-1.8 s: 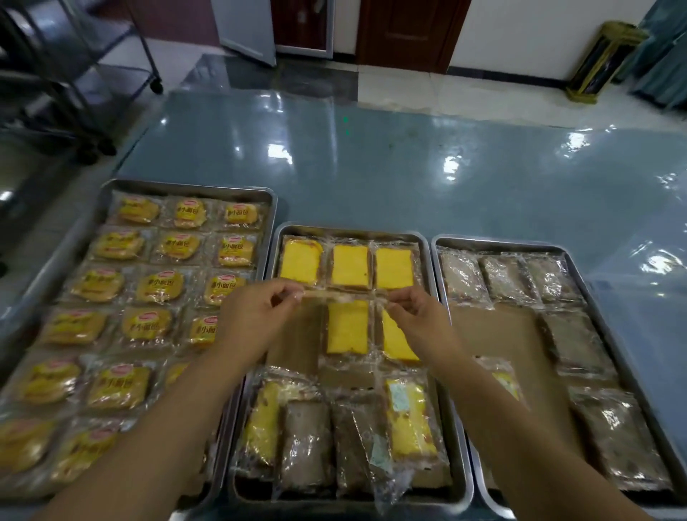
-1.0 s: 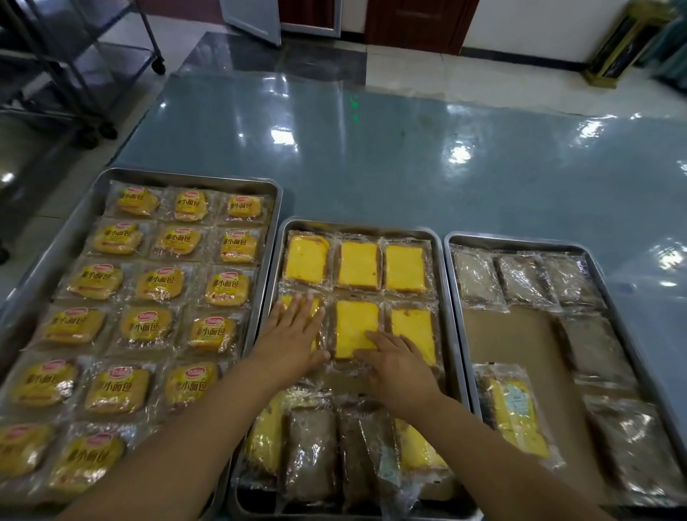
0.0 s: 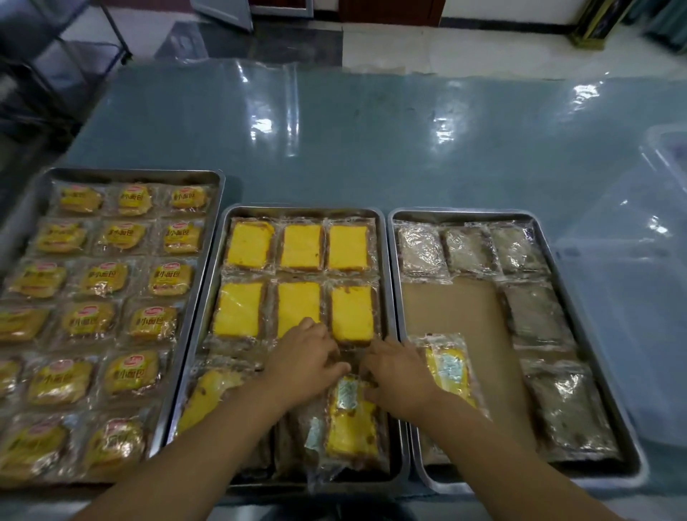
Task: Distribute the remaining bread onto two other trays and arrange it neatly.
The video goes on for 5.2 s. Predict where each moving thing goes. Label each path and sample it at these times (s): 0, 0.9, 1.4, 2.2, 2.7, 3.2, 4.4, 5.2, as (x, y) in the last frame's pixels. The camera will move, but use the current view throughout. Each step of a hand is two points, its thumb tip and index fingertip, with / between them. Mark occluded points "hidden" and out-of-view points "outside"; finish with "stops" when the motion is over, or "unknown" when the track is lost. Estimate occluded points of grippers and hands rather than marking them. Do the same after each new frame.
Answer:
wrapped yellow bread slice: (352, 419) (379, 349) (360, 336) (348, 404) (357, 404) (340, 414) (351, 400) (351, 400)
wrapped brown bread slice: (315, 432) (328, 420) (311, 414) (221, 407) (221, 407) (224, 421) (496, 306) (480, 311)
left hand: (352, 364)/(336, 355) (313, 398)/(303, 378) (303, 403)/(294, 371) (302, 401)/(326, 352) (343, 441)/(368, 376) (247, 372)/(238, 335) (492, 343)/(504, 334) (445, 343)/(451, 316)
right hand: (362, 386)/(360, 370) (389, 329)/(393, 327) (392, 324)/(399, 331) (358, 472)/(356, 458) (412, 415)/(408, 409) (319, 403)/(314, 398) (507, 325)/(503, 323) (495, 346)/(483, 319)

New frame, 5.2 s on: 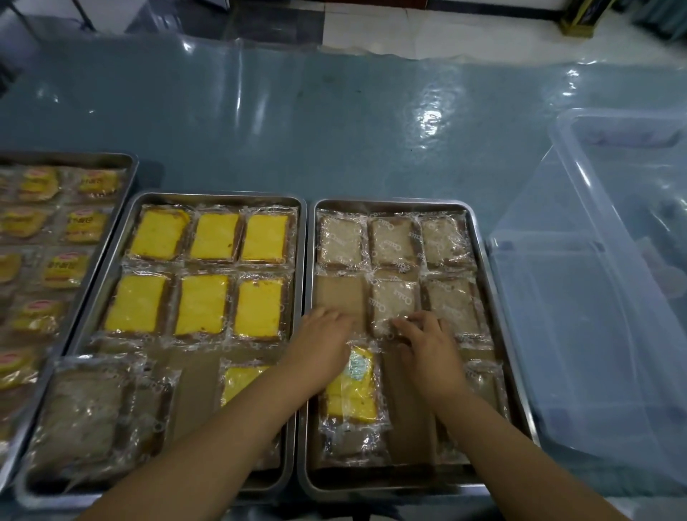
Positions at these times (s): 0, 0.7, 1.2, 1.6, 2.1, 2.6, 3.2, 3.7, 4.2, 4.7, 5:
wrapped yellow bread slice: (243, 386) (243, 386) (243, 386) (243, 386) (243, 386) (243, 403) stops
wrapped yellow bread slice: (352, 385) (337, 389) (198, 354) (173, 363) (170, 407) (181, 408) stops
wrapped brown bread slice: (81, 414) (81, 414) (44, 420) (24, 420) (1, 415) (27, 419) (42, 429) (155, 412) (431, 421) (411, 426) (411, 424)
left hand: (348, 340)/(360, 312) (328, 358)/(333, 319) (139, 418)/(167, 385) (109, 455)/(130, 428) (90, 448)/(122, 405) (146, 440)/(164, 379) (18, 384)/(5, 380) (139, 348)/(129, 354) (345, 410)/(353, 367) (347, 409)/(357, 362) (355, 405)/(379, 360)
right hand: (404, 344)/(395, 315) (340, 361)/(346, 351) (210, 361)/(216, 362) (176, 399)/(166, 398) (154, 484)/(160, 467) (210, 440)/(215, 404) (81, 443)/(83, 415) (183, 413)/(174, 414) (452, 430)/(452, 448) (421, 441)/(441, 419) (432, 440)/(450, 416)

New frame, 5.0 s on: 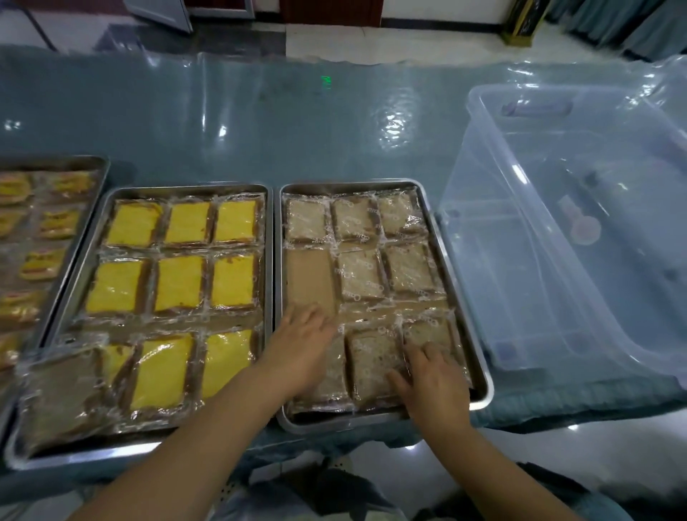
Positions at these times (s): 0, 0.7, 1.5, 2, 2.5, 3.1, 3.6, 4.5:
wrapped brown bread slice: (62, 397) (62, 397) (30, 388) (36, 379) (64, 317) (305, 267) (307, 263) (315, 272)
left hand: (324, 351)/(342, 309) (388, 390)/(401, 344) (72, 398)/(30, 353) (44, 386)/(31, 342) (57, 305)/(67, 283) (290, 291)/(286, 243) (324, 297)/(316, 247) (344, 294)/(338, 243)
right hand: (393, 372)/(408, 352) (426, 365)/(421, 339) (127, 386)/(122, 359) (75, 409)/(56, 374) (98, 349)/(99, 303) (329, 279)/(326, 250) (323, 284)/(314, 244) (352, 289)/(352, 253)

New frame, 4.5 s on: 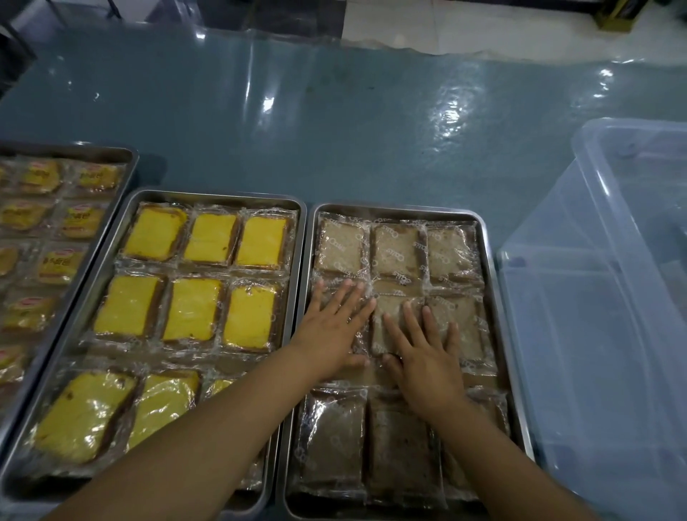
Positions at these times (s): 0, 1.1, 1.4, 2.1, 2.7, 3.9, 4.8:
left hand: (374, 355)/(375, 293) (316, 343)/(330, 291) (142, 359)/(143, 304) (76, 449)/(80, 385) (130, 473)/(149, 403) (173, 352)/(186, 301) (348, 380)/(361, 330)
right hand: (384, 351)/(390, 308) (385, 350)/(390, 312) (267, 380)/(262, 346) (124, 485)/(144, 420) (177, 467)/(199, 402) (201, 377)/(228, 338) (420, 478)/(410, 439)

